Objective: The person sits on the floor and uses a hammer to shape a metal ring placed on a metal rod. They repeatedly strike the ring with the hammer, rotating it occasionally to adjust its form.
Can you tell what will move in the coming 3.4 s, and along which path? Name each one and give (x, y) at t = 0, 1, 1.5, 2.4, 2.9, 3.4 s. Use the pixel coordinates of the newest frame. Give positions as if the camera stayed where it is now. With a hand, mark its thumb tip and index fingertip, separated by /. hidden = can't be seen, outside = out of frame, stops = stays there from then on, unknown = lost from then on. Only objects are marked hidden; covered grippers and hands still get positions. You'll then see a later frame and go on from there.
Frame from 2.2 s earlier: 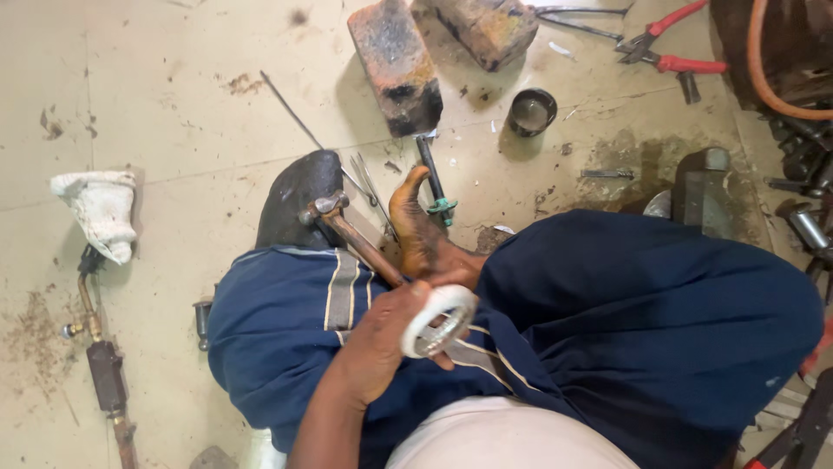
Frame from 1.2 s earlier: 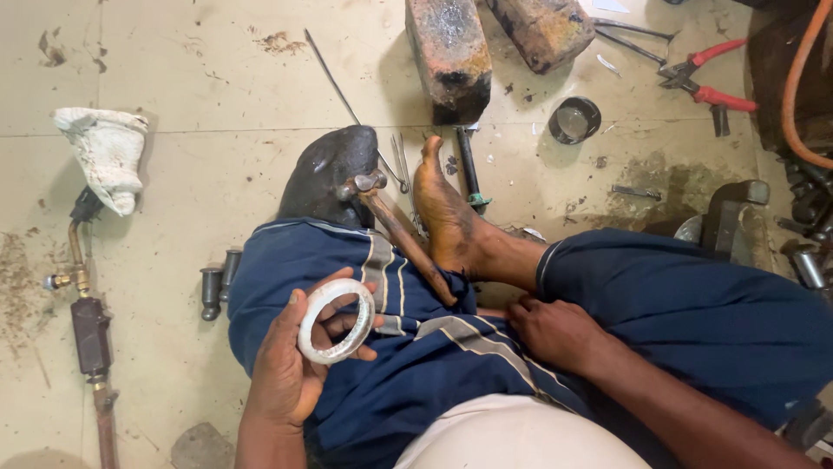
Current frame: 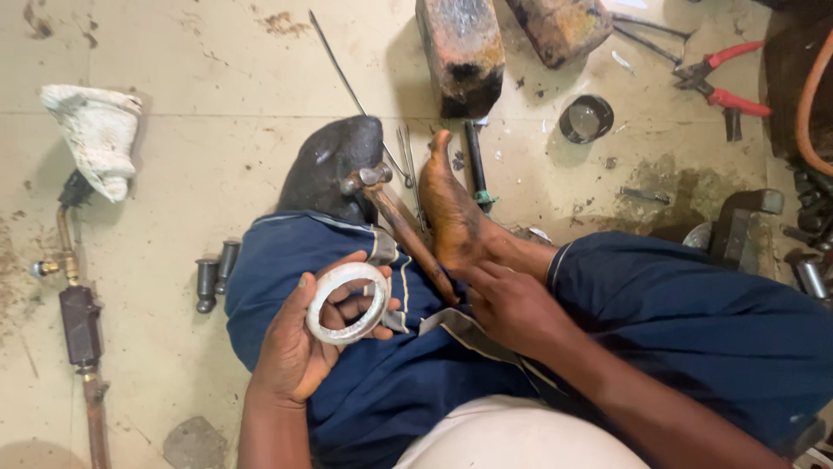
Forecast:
silver metal ring: (348, 304) (328, 295) (319, 289) (351, 309) (427, 289) (526, 295)
wooden-handled hammer: (401, 225) (385, 118) (369, 88) (338, 101) stops
left hand: (301, 271)/(363, 256) (278, 262)/(340, 238) (271, 252)/(333, 234) (302, 280)/(354, 250) (435, 236)/(461, 247) (544, 241)/(549, 247)
right hand: (472, 298)/(460, 275) (395, 155)/(402, 159) (362, 113)/(377, 107) (607, 310)/(596, 286) (758, 456)/(756, 434) (734, 454)/(739, 435)

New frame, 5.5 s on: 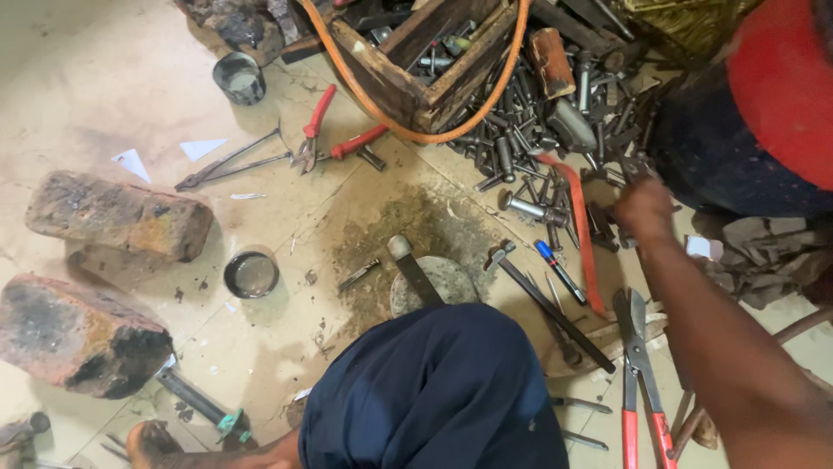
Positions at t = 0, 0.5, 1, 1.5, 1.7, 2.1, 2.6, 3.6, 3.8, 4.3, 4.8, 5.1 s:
silver metal ring: hidden outside outside outside outside outside outside (320, 254) (397, 225) (408, 238) (408, 234) (403, 233)
thin metal tongs: hidden hidden (435, 464) (438, 468) (439, 465) outside (445, 447) (590, 270) stops
small dark-handled hammer: (547, 302) (547, 302) (547, 302) (547, 302) (547, 302) (547, 302) (547, 302) (530, 285) (527, 283) (535, 284) (491, 238) (459, 260)
left hand: (222, 438)/(290, 412) outside/(348, 455) outside outside outside outside outside (337, 248)/(338, 221) (409, 225)/(418, 203) (398, 222)/(418, 214) stops
right hand: (624, 175)/(624, 180) (535, 414)/(520, 403) outside/(446, 457) outside/(452, 456) outside/(454, 457) outside/(449, 461) (489, 454)/(460, 435) (551, 321)/(553, 292) (546, 324)/(545, 293) (547, 302)/(549, 283) (503, 274)/(497, 230) (484, 290)/(470, 252)

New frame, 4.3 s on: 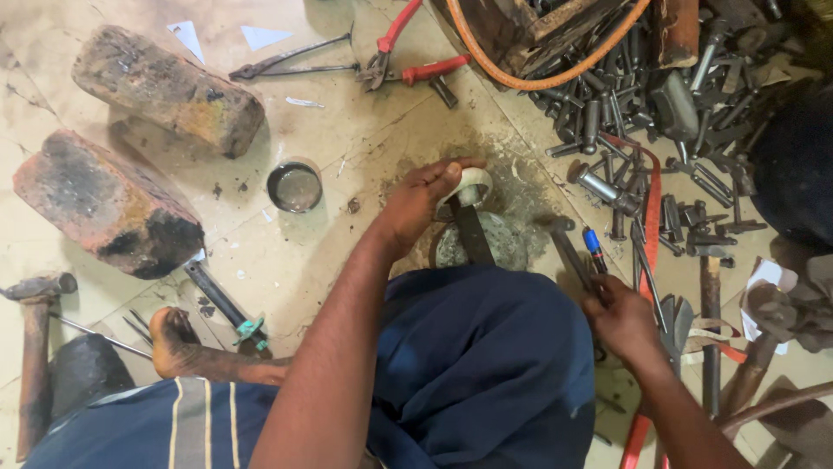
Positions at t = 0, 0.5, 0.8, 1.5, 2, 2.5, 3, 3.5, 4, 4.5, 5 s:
silver metal ring: (466, 188) (468, 183) (462, 181) (458, 187) (467, 179) (468, 176) (468, 174) (468, 171) (423, 177) (343, 291) (341, 297)
small dark-handled hammer: (578, 271) (565, 224) (521, 241) (497, 239) (497, 233) (490, 232) (491, 229) (499, 223) (569, 237) (649, 300) (655, 294)
left hand: (461, 167)/(483, 165) (464, 164)/(484, 161) (459, 170)/(481, 161) (464, 165)/(487, 161) (462, 149)/(494, 157) (462, 147)/(492, 160) (462, 148)/(491, 159) (461, 143)/(481, 153) (407, 139)/(438, 139) (295, 249)/(363, 234) (298, 262)/(339, 232)
right hand: (586, 293)/(593, 274) (564, 252)/(573, 202) (538, 264)/(537, 219) (522, 270)/(525, 227) (520, 266)/(529, 227) (521, 269)/(529, 231) (520, 267)/(523, 230) (519, 260)/(524, 225) (573, 268)/(590, 235) (644, 315)/(663, 291) (647, 319)/(660, 293)

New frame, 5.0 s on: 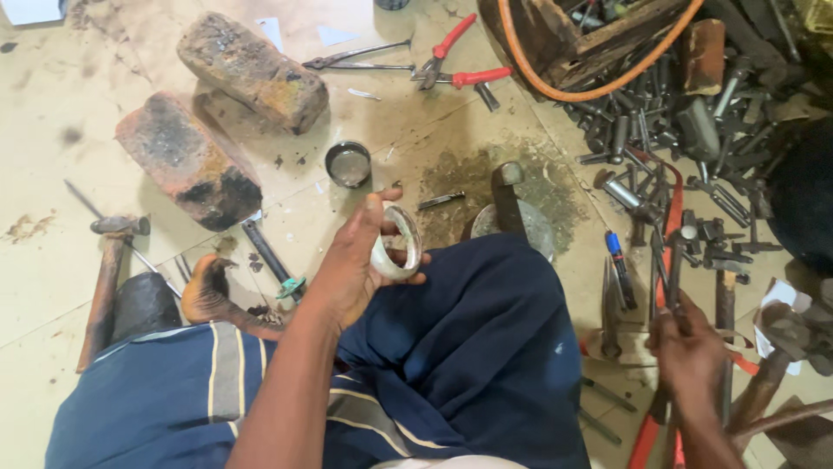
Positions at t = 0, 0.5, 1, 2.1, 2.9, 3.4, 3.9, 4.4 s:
silver metal ring: (396, 242) (368, 252) (335, 335) (231, 367) (238, 416) (233, 412) (234, 421) (222, 424)
small dark-handled hammer: (673, 283) (606, 370) (702, 344) (700, 379) stops
long dark metal rod: (509, 208) (509, 208) (509, 208) (509, 208) outside outside outside outside
left hand: (370, 200)/(397, 192) (342, 220)/(366, 203) (284, 299)/(348, 274) (180, 344)/(235, 311) (193, 399)/(247, 364) (186, 398)/(242, 362) (184, 413)/(237, 366) (170, 421)/(222, 368)
right hand: (662, 316)/(677, 295) (603, 405)/(612, 391) (695, 368)/(711, 362) outside outside outside outside outside

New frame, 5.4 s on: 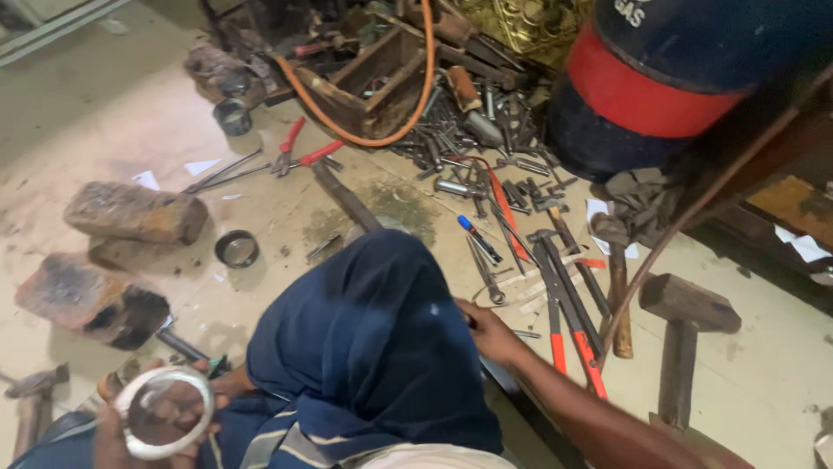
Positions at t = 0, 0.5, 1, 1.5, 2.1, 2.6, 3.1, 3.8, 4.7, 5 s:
silver metal ring: (165, 412) (209, 336) (279, 157) (323, 175) (314, 166) (318, 165) (314, 166) stops
small dark-handled hammer: (569, 287) (569, 287) (544, 251) (466, 159) (317, 114) (313, 134) (306, 146) (304, 150) (311, 142) (307, 148)
long dark metal rod: (479, 349) (354, 212) (349, 202) stops
left hand: (96, 396)/(162, 358) (162, 313)/(186, 294) (264, 132)/(281, 136) (303, 152)/(327, 157) (309, 172)/(309, 160) (312, 170)/(305, 158) (311, 173)/(309, 165) (312, 168)/(310, 160) (311, 176)/(311, 167) (312, 178)/(311, 169)
right hand: (450, 329)/(442, 300) (519, 340)/(514, 325) (549, 264)/(554, 257) (478, 181)/(482, 176) (345, 144)/(342, 122) (344, 168)/(333, 141) (342, 174)/(329, 147) stops

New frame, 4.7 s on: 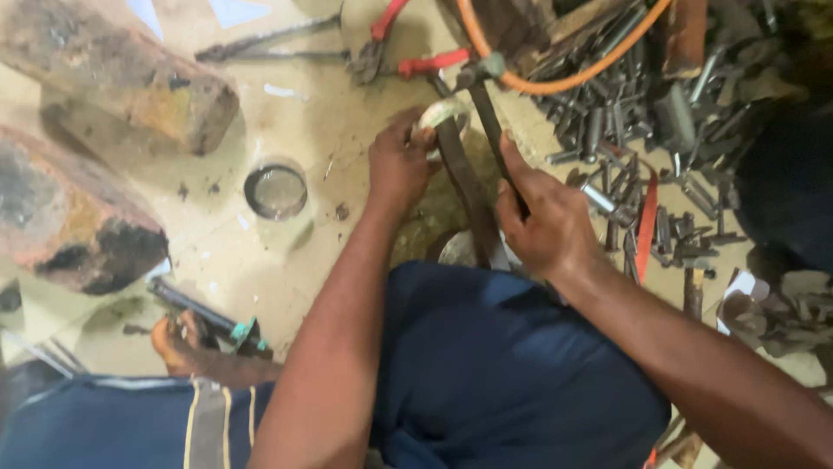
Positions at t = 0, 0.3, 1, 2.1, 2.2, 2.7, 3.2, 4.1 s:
small dark-handled hammer: (496, 134) (483, 147) (482, 145) (487, 145) (496, 134) (490, 138) (479, 145) (478, 145)
left hand: (429, 129)/(430, 109) (429, 132)/(429, 112) (433, 140)/(427, 94) (429, 137)/(439, 91) (428, 137)/(439, 90) (440, 131)/(444, 92) stops

